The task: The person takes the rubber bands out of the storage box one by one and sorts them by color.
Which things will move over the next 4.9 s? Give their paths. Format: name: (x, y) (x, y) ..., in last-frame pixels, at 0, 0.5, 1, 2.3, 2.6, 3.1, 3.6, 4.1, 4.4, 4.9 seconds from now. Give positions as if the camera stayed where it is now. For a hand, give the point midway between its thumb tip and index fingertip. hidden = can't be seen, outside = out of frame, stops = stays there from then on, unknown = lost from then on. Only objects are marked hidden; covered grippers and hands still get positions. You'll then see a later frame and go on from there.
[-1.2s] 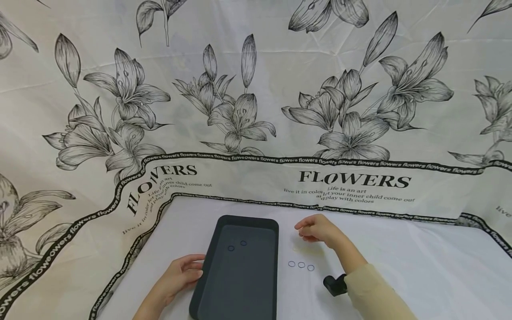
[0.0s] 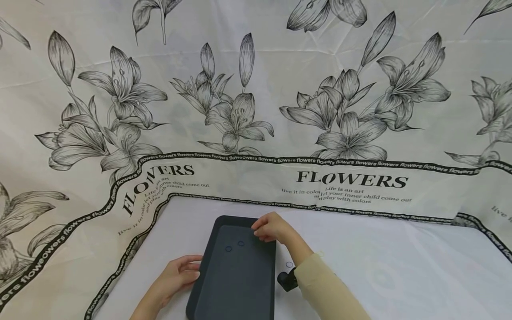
purple rubber band: (241, 244) (241, 244) (241, 244) (242, 246) (241, 247) (241, 247) (243, 244) (251, 242) (257, 242) (272, 243)
right hand: (262, 230) (251, 235) (249, 241) (251, 246) (251, 246) (250, 245) (252, 240) (259, 238) (266, 238) (280, 239)

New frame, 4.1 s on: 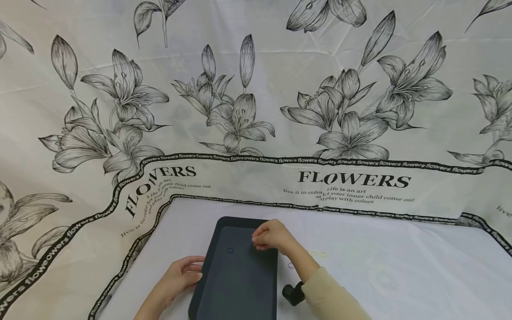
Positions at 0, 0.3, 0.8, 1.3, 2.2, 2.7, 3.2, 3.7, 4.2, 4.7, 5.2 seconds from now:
purple rubber band: (253, 243) (259, 243) (274, 244) (283, 244) (300, 249) (311, 258) (318, 263) (321, 268) stops
right hand: (261, 239) (268, 238) (282, 240) (291, 241) (309, 248) (319, 257) (326, 262) (328, 267) (328, 265) (313, 250) (293, 240)

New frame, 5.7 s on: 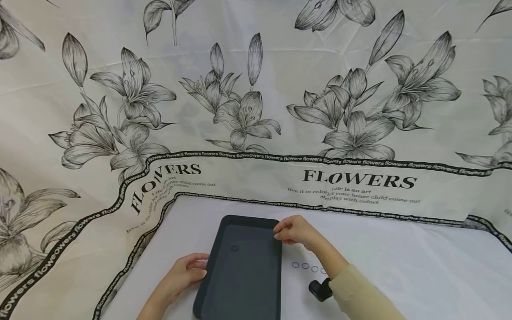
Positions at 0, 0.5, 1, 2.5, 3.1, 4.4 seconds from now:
right hand: (283, 233) (267, 232) (251, 237) (243, 246) (244, 249) (250, 242)

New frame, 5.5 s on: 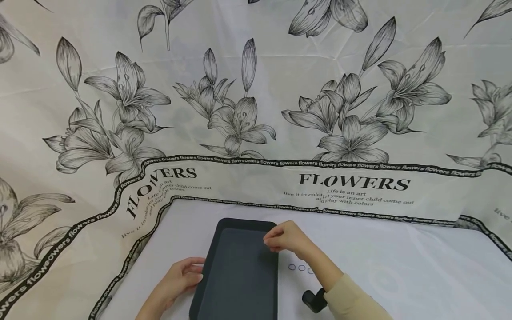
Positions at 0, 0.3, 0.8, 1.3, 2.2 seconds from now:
purple rubber band: (264, 242) (271, 239) (281, 241) (299, 244) (325, 260)
right hand: (273, 240) (280, 237) (289, 239) (307, 242) (335, 259)

